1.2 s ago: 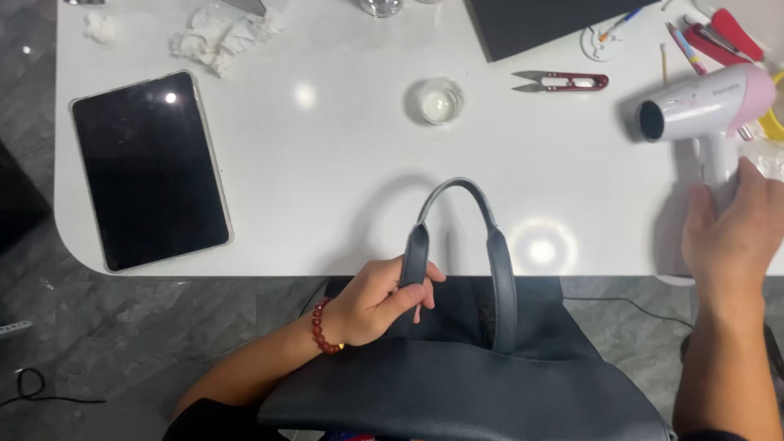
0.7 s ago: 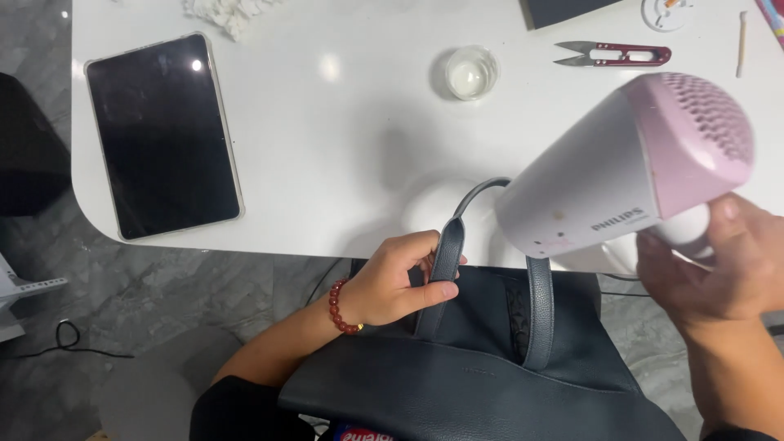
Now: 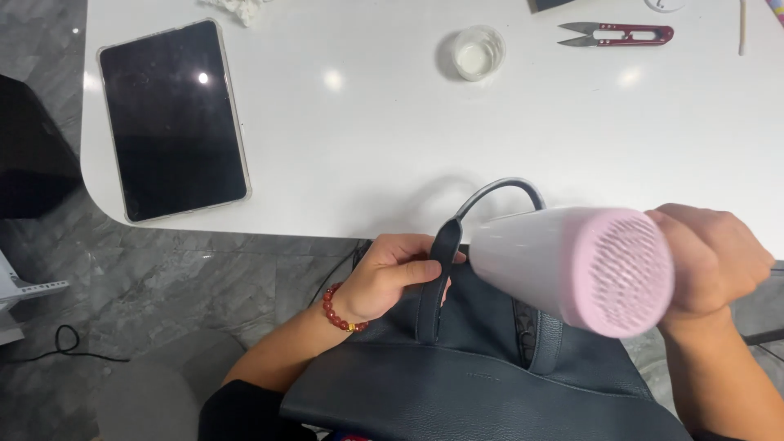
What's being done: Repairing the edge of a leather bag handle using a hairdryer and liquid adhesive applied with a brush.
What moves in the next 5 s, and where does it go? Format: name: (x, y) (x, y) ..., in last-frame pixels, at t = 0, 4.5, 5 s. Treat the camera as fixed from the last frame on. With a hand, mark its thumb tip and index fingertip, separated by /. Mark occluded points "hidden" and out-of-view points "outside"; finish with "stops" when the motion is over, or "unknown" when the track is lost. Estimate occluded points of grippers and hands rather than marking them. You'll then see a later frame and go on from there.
dark leather bag with handle: (480, 355) (464, 351) (469, 353)
left hand: (437, 267)/(457, 260) (451, 277)/(444, 264) (380, 251)/(423, 256)

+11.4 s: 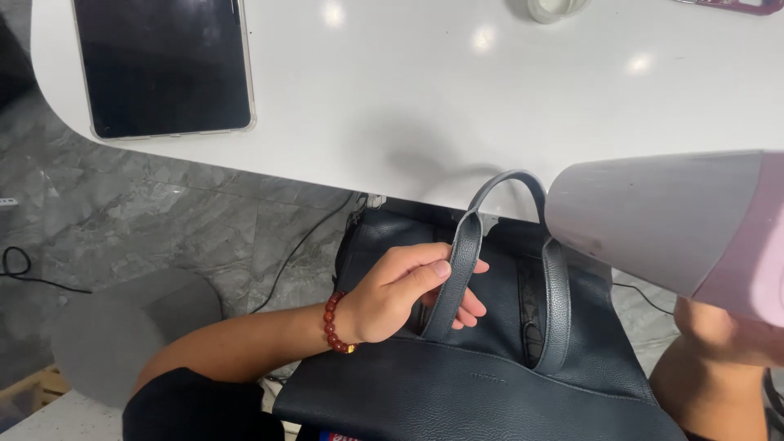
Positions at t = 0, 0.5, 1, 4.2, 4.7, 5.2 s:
white and pink hair dryer: hidden hidden (616, 243) hidden hidden (761, 420)
dark leather bag with handle: (480, 341) (485, 346) (486, 347) (441, 349) (416, 349) (404, 346)
left hand: (444, 259)/(480, 266) (442, 259)/(478, 274) (445, 260)/(480, 274) (457, 333)/(434, 300) (453, 341)/(414, 310) (445, 337)/(404, 313)

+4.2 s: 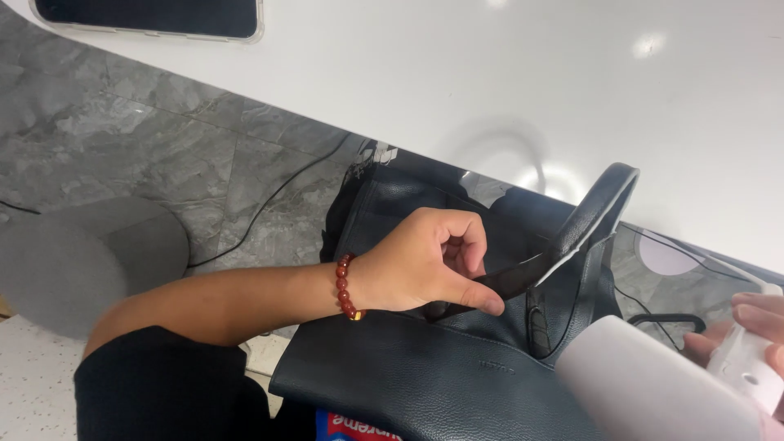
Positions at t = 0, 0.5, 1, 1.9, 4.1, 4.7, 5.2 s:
white and pink hair dryer: hidden hidden (716, 404) (707, 304) hidden hidden (599, 319)
dark leather bag with handle: (472, 325) (450, 323) (438, 319) (502, 319) (535, 332) (564, 339) (531, 342)
left hand: (494, 310)/(467, 271) (492, 319)/(451, 280) (485, 314)/(444, 284) (477, 285)/(480, 258) (475, 269)/(493, 262) (476, 277)/(483, 278) (453, 278)/(478, 278)

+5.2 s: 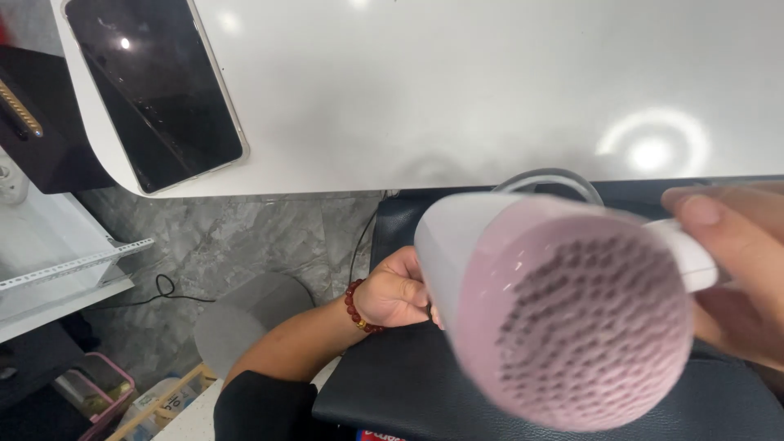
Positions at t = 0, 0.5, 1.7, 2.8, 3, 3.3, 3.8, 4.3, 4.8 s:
white and pink hair dryer: (551, 300) (589, 292) (575, 161) (530, 82) (514, 127) (511, 158) (557, 87) (549, 87) (629, 128)
dark leather bag with handle: (514, 337) (502, 331) (498, 325) (505, 329) (509, 332) (513, 331) stops
left hand: (425, 295)/(443, 289) (427, 273)/(440, 271) (461, 281)/(445, 288) (464, 270)/(445, 274) (466, 271)/(445, 275) (465, 267)/(447, 269) (461, 264)/(448, 268) (458, 263)/(447, 268) (455, 260)/(442, 265)
right hand: (620, 282)/(689, 217) (634, 289)/(683, 213) (662, 170)/(652, 140) (603, 184)/(610, 125) (608, 157)/(630, 97) (594, 178)/(618, 113) (631, 135)/(672, 70) (630, 137)/(660, 65) (691, 171)/(742, 114)

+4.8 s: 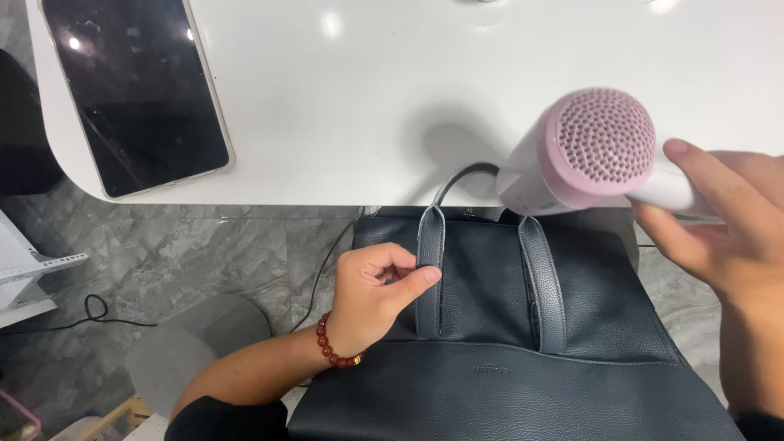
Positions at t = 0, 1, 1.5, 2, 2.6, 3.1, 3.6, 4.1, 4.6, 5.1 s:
white and pink hair dryer: (583, 157) (489, 159) (537, 81) (556, 109) (601, 151) outside (774, 50) stops
left hand: (433, 273)/(421, 279) (431, 272)/(423, 277) (433, 269)/(423, 279) (431, 270)/(420, 277) (426, 268)/(416, 276) (431, 264)/(424, 272) (450, 276)/(442, 276) (465, 290)/(439, 291) (462, 290)/(439, 285) (436, 300)/(464, 291)
right hand: (634, 195)/(669, 147) (556, 191)/(571, 146) (611, 134)/(652, 88) (620, 161)/(647, 114) (640, 187)/(669, 142) outside (760, 129)/outside (625, 163)/(593, 175) (556, 304)/(589, 311) (565, 300)/(593, 311)

